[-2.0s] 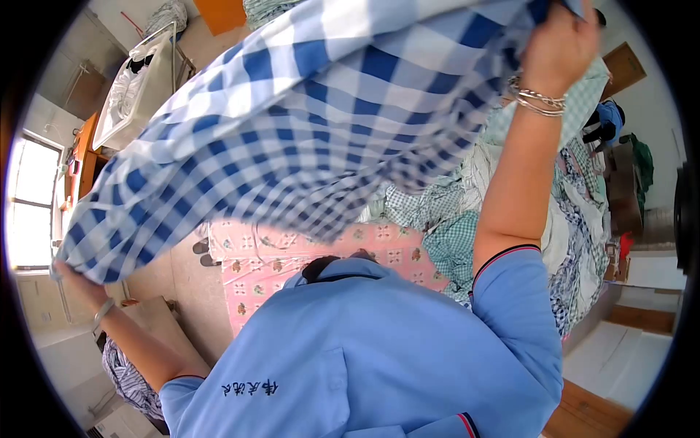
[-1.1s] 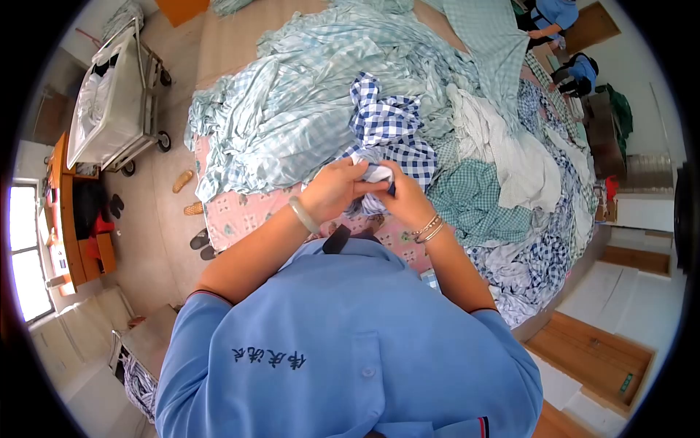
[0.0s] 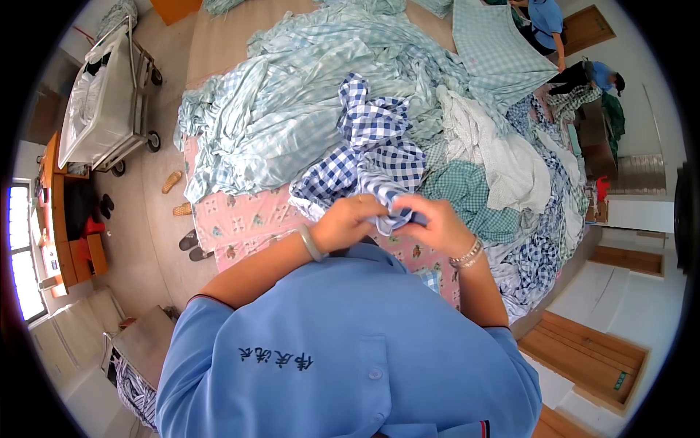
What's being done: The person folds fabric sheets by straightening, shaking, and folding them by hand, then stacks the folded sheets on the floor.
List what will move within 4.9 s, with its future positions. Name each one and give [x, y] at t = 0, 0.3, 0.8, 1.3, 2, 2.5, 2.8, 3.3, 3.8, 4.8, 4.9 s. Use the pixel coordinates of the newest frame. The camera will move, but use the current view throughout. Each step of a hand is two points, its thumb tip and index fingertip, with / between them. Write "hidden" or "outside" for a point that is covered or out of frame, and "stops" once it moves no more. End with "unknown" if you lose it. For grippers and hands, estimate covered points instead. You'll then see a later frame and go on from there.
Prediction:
dark blue and white checkered sheet: [366, 159] [352, 170] [451, 243] [404, 194] [395, 184] [410, 200] [384, 193] [373, 198] [424, 186] [480, 268] [466, 268]
left hand: [381, 223]/[385, 215] [376, 243]/[377, 239] [339, 235]/[349, 231] [213, 190]/[220, 170] [356, 242]/[355, 230] [248, 189]/[251, 177] [237, 205]/[247, 194] [225, 245]/[225, 248] [364, 52]/[359, 47] [67, 92]/[83, 74] [84, 78]/[99, 63]
right hand: [403, 219]/[403, 208] [481, 234]/[479, 223] unknown

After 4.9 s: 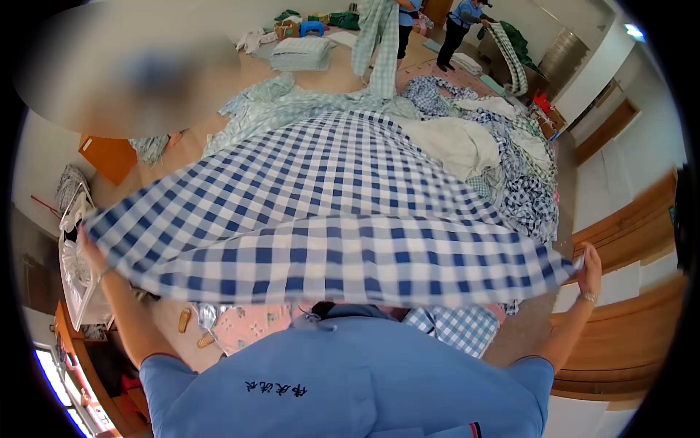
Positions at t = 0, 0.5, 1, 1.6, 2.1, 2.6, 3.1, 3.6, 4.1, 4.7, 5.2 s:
dark blue and white checkered sheet: [337, 208] [335, 201] [325, 202] [327, 190] [328, 192] [318, 194] [300, 200] [267, 236] [330, 218] [355, 217] [491, 159]
left hand: [83, 223]/[90, 213] [306, 307]/[299, 308] [302, 281]/[312, 288] [313, 259]/[315, 260] [314, 261]/[317, 252] [311, 272]/[314, 264] [286, 268]/[283, 254] [203, 270]/[202, 252] [209, 302]/[203, 299] [246, 316]/[250, 316] [466, 80]/[467, 77]
right hand: [583, 248]/[581, 240] [341, 264]/[333, 228] [340, 258]/[332, 254] [330, 256]/[327, 242] [321, 252]/[321, 243] [321, 268]/[313, 261] [290, 228]/[285, 223] [307, 162]/[300, 148] [505, 155]/[500, 143] [440, 316]/[438, 320] [571, 252]/[570, 246]

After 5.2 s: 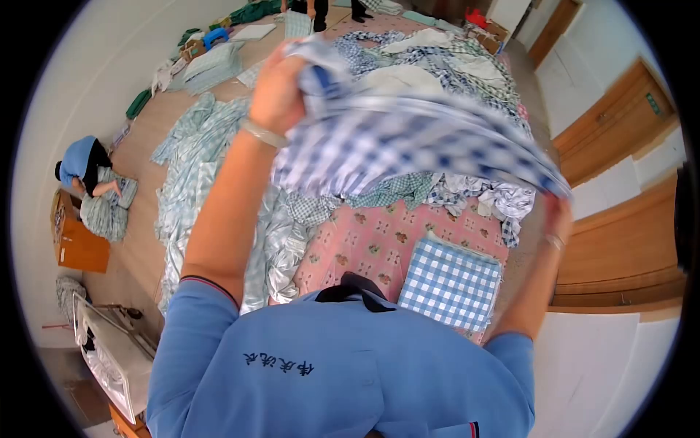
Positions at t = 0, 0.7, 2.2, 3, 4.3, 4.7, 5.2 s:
dark blue and white checkered sheet: [399, 137] [255, 276] [237, 264] [166, 291] [75, 304] [166, 281] [186, 264]
left hand: [300, 59]/[302, 54] [110, 341]/[103, 335] unknown
right hand: [552, 204]/[551, 195] [371, 315]/[367, 306] [330, 244]/[326, 244] [296, 142]/[297, 141] [204, 17]/[208, 14] [267, 193]/[270, 192] [226, 191]/[228, 191]

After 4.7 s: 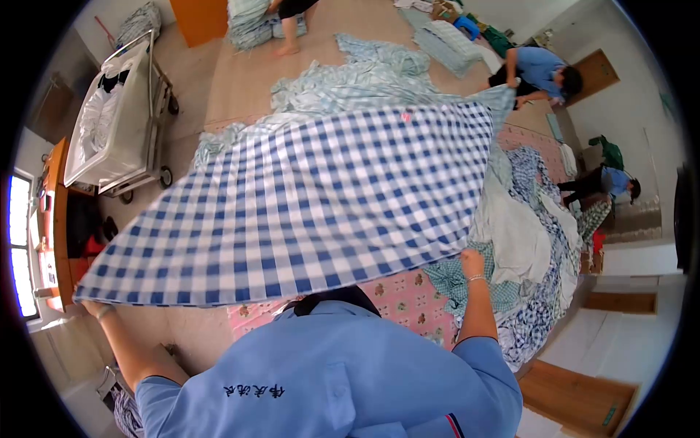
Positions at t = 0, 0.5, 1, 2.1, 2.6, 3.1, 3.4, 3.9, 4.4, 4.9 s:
dark blue and white checkered sheet: [323, 208] [319, 185] [312, 182] [252, 130] [293, 192] [467, 278] [554, 355] [534, 375] [518, 362] [510, 381]
left hand: [87, 286]/[84, 277] [117, 296]/[114, 304] [120, 291]/[125, 295] [245, 157]/[256, 154] [337, 157]/[353, 166] [444, 150]/[454, 189] [590, 252]/[589, 250] [578, 278]/[569, 283] [551, 286]/[548, 291] [557, 348]/[552, 352]
right hand: [462, 256]/[463, 256] [409, 179]/[409, 180] [351, 155]/[345, 151] [258, 192]/[244, 184] [406, 186]/[391, 175] [522, 325]/[520, 317] [558, 407]/[563, 398] [537, 412]/[540, 403] [503, 403]/[500, 395] outside/[482, 435]

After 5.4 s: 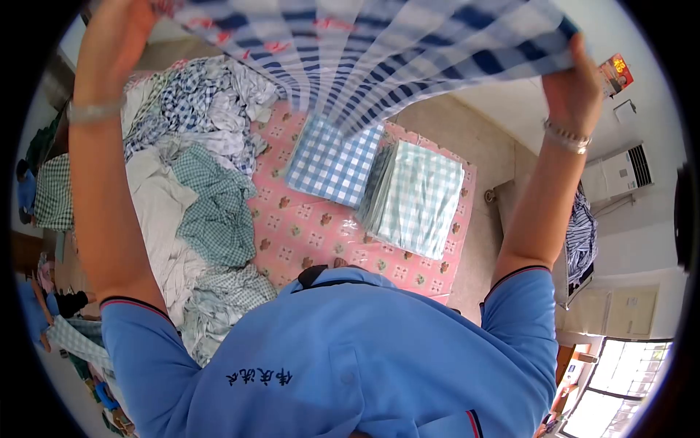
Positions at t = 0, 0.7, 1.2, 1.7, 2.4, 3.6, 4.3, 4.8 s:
dark blue and white checkered sheet: [361, 49] [320, 177] [344, 77] [317, 152] [337, 140] [364, 201] stops
pale green and white checkered sheet: hidden hidden hidden hidden hidden hidden [304, 399] [315, 383]
left hand: outside [244, 204]/[250, 207] [245, 29]/[255, 32] [223, 163]/[228, 163] [288, 110]/[289, 114] [278, 316]/[281, 314] [374, 344]/[374, 338] [344, 331]/[341, 326]
right hand: [575, 42]/[552, 24] [346, 227]/[345, 229] [438, 71]/[431, 73] [354, 198]/[353, 202] [381, 140]/[379, 145] [275, 165]/[278, 166] [275, 381]/[273, 380] [296, 379]/[292, 382]

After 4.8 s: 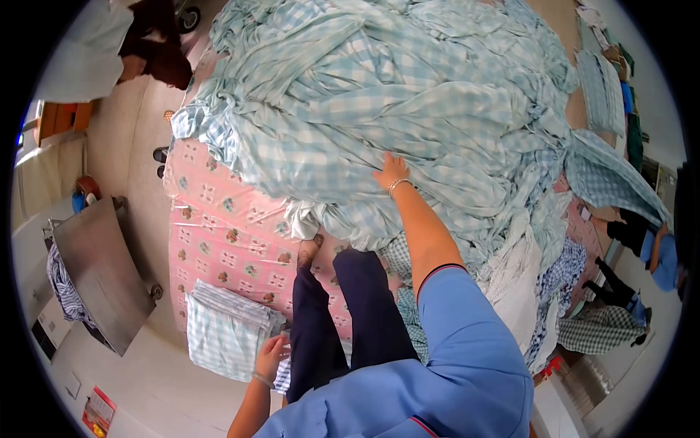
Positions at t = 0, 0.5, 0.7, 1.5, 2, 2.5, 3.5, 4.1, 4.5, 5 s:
pale green and white checkered sheet: [339, 170] [312, 214] [284, 365] outside outside outside outside hidden outside outside
left hand: [280, 341]/[286, 338] [294, 343]/[289, 327] [334, 388]/[335, 365] outside outside outside [389, 414]/[394, 413] unknown
right hand: [375, 170]/[385, 158] [374, 275]/[380, 261] [381, 412]/[382, 397] unknown

